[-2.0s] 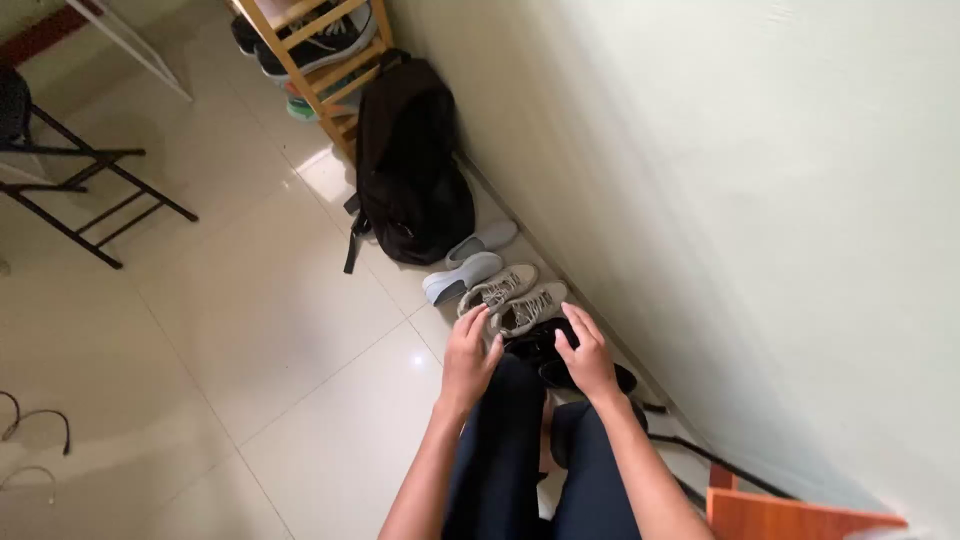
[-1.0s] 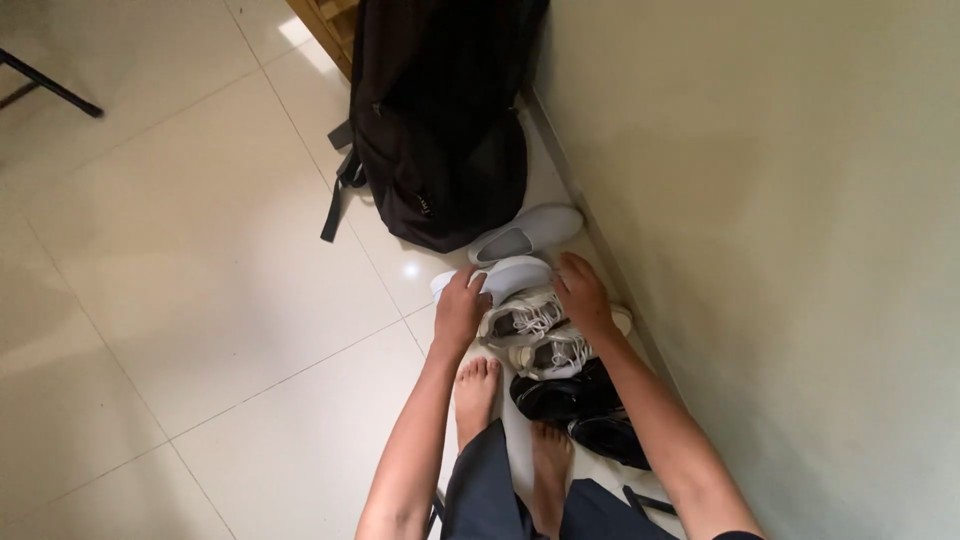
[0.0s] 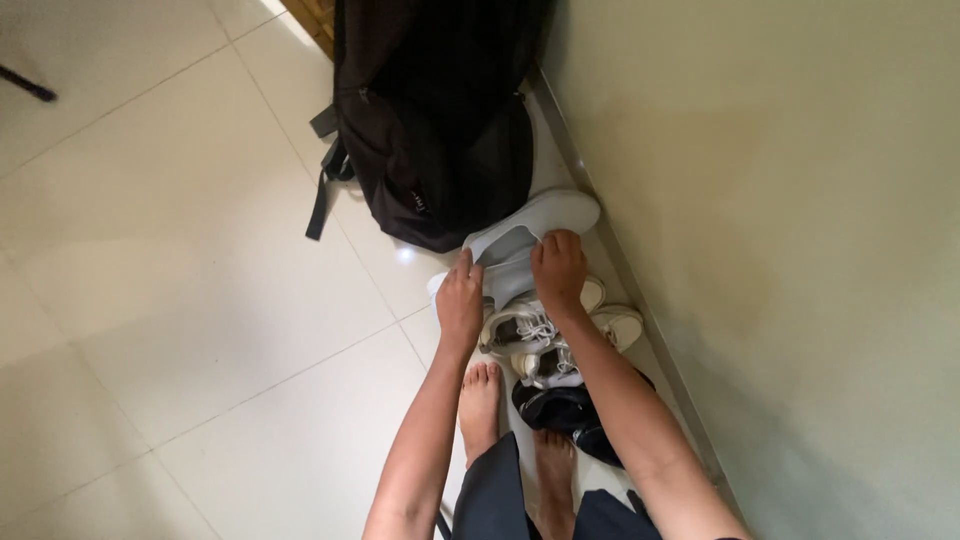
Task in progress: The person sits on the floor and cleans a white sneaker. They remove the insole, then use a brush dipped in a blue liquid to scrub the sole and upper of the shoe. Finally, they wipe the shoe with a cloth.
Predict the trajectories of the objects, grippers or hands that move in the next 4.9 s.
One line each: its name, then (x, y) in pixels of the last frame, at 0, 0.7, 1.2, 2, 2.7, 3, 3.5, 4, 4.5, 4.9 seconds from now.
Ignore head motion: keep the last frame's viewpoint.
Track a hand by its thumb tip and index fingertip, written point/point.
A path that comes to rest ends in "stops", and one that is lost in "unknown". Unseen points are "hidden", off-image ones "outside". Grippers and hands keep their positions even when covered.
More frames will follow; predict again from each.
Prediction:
white slip-on sneaker: (530, 228) (626, 322) (850, 463) outside outside outside outside outside outside outside
left hand: (472, 274)/(474, 271) (580, 383)/(585, 378) outside outside outside outside outside outside outside outside
right hand: (543, 240)/(546, 243) (693, 367)/(699, 382) outside outside outside outside outside outside outside outside

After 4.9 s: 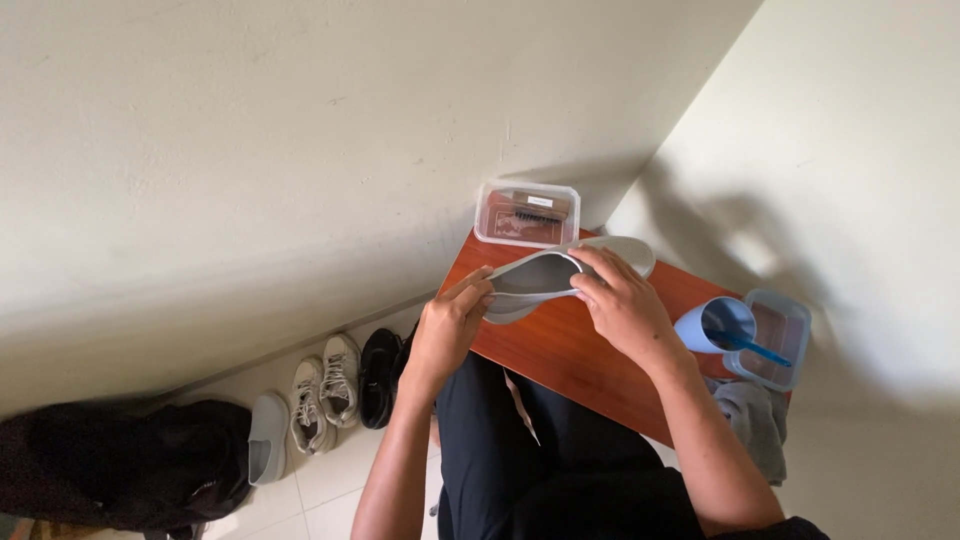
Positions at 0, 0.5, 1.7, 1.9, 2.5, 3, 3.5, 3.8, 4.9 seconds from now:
white slip-on sneaker: (561, 274) (560, 274) (592, 216) (595, 223) (595, 297) (604, 353) (583, 362) (586, 339) (598, 337)
left hand: (491, 294)/(493, 290) (493, 293)/(496, 289) (514, 225)/(524, 217) (516, 229)/(527, 216) (516, 285)/(523, 277) (538, 339)/(539, 338) (519, 364)/(520, 361) (525, 384)/(524, 376) (588, 458)/(595, 353)
right hand: (580, 293)/(576, 286) (578, 293)/(576, 283) (614, 237)/(604, 242) (615, 248)/(606, 251) (604, 316)/(598, 319) (608, 366)/(606, 368) (587, 370)/(588, 369) (593, 358)/(588, 351) (535, 394)/(564, 350)

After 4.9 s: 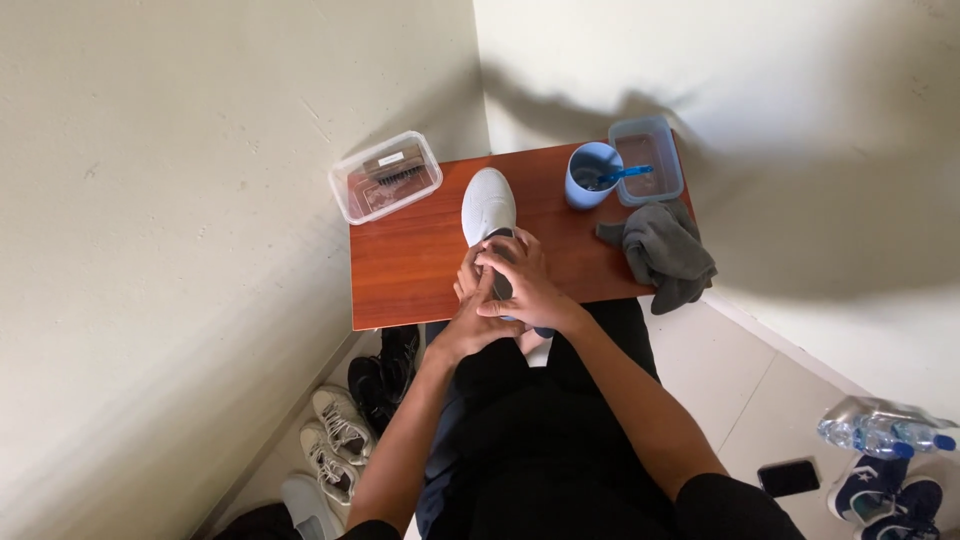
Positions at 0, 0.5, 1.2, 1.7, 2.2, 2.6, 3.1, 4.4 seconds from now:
white slip-on sneaker: (492, 234) (485, 235) (486, 239) (488, 236) (491, 247) (496, 246) (494, 256) (480, 247)
left hand: (538, 336)/(497, 249) (531, 346)/(509, 259) (524, 358)/(510, 269) (536, 350)/(514, 261) (456, 248)/(469, 285) (478, 256)/(474, 239) (480, 261)/(478, 246) (444, 276)/(448, 260)
right hand: (474, 316)/(477, 264) (481, 269)/(487, 271) (479, 277)/(485, 275) (483, 271)/(492, 273) (518, 239)/(526, 253) (521, 253)/(514, 239) (504, 293)/(497, 247) (497, 283)/(498, 248)

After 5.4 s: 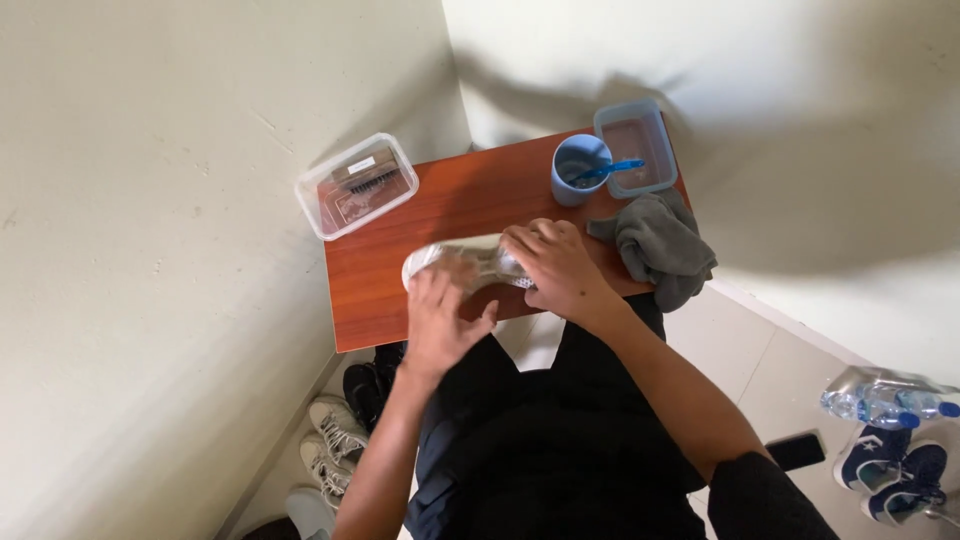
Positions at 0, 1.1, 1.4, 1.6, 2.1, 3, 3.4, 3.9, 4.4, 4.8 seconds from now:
white slip-on sneaker: (480, 262) (483, 267) (483, 262) (474, 253) (461, 241) (457, 236) (455, 237) (474, 256) (467, 255) (466, 256)
blue cup with toothbrushes: (581, 170) (581, 170) (581, 170) (581, 170) (576, 172) (571, 174) (569, 173) (570, 168) (525, 161) (458, 170)
left hand: (494, 302)/(471, 283) (485, 293)/(471, 248) (480, 291)/(460, 241) (478, 282)/(452, 232) (460, 252)/(441, 219) (450, 236)/(436, 215) (443, 234)/(428, 212) (463, 275)/(462, 235) (444, 238)/(440, 219) (441, 240)/(419, 210)
right hand: (536, 289)/(500, 240) (528, 275)/(543, 225) (556, 215)/(614, 158) (546, 203)/(609, 149) (545, 186)/(601, 143) (546, 184)/(588, 154) (576, 168)/(583, 152) (535, 196)/(580, 140) (505, 186)/(527, 138) (451, 200)/(453, 146)

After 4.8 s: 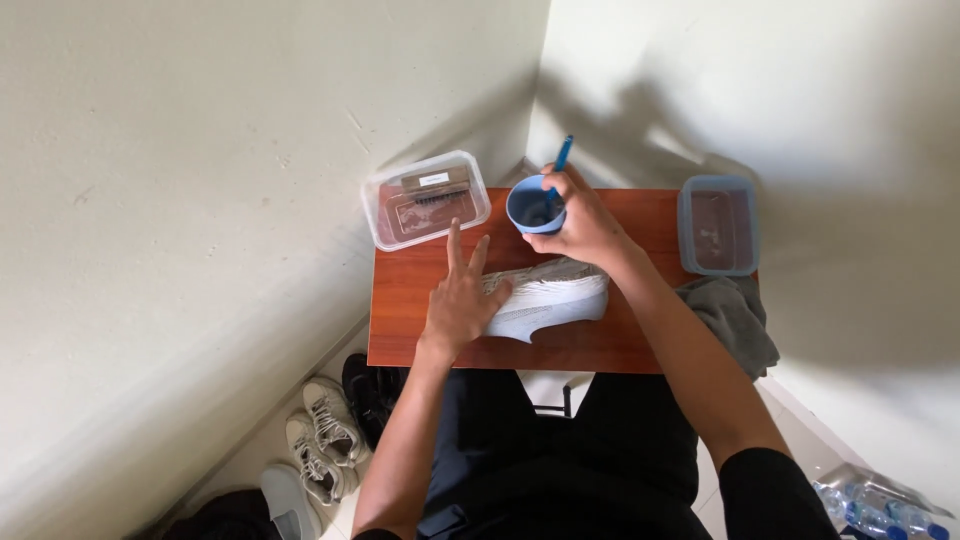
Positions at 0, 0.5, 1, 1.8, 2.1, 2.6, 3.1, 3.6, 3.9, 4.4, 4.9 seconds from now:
blue cup with toothbrushes: (537, 207) (501, 204) (497, 209) (506, 214) (506, 212) (508, 214) (533, 211) (612, 215) (627, 219) stops
left hand: (513, 284)/(492, 244) (514, 288)/(488, 247) (510, 290)/(492, 258) (503, 268)/(490, 255) (474, 246)/(477, 234) (459, 236)/(467, 225) (503, 245)/(509, 222) (604, 260)/(600, 232) (622, 254)/(616, 231) (615, 261)/(610, 236) (515, 259)/(502, 235)
right hand: (527, 240)/(545, 187) (490, 231)/(491, 180) (488, 235)/(481, 186) (489, 237)/(484, 193) (490, 235)/(484, 195) (496, 239)/(485, 198) (536, 244)/(524, 190) (597, 243)/(622, 191) (605, 242)/(640, 196) (611, 259)/(661, 185) (553, 263)/(554, 227)

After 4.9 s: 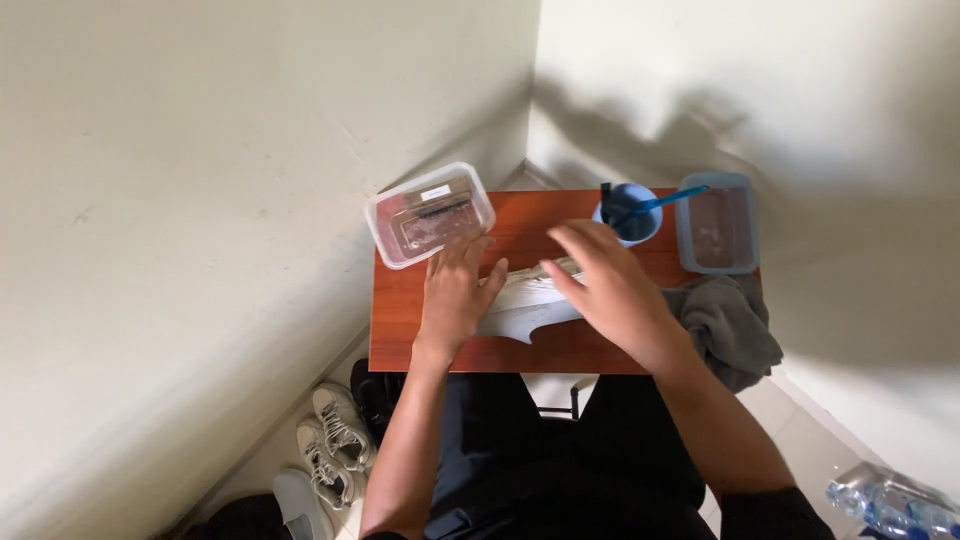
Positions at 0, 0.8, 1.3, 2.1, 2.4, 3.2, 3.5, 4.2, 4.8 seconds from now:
white slip-on sneaker: (518, 303) (505, 314) (517, 314) (512, 325) stops
black-bristled shoe brush: (437, 201) (427, 210) (465, 210) (624, 299) (623, 301) (609, 328) (601, 298) (595, 285) (602, 309)
left hand: (508, 263)/(495, 240) (478, 298)/(462, 279) (502, 342)/(503, 279) (526, 363)/(533, 292) (568, 352)/(573, 286) (563, 336)/(546, 278) (566, 342)/(553, 287) stops
right hand: (544, 267)/(545, 231) (445, 219)/(435, 203) (461, 225)/(471, 198) (630, 309)/(647, 281) (624, 314)/(647, 283) (605, 347)/(623, 306) (595, 317)/(613, 276) (591, 302)/(603, 261) (596, 327)/(611, 287)

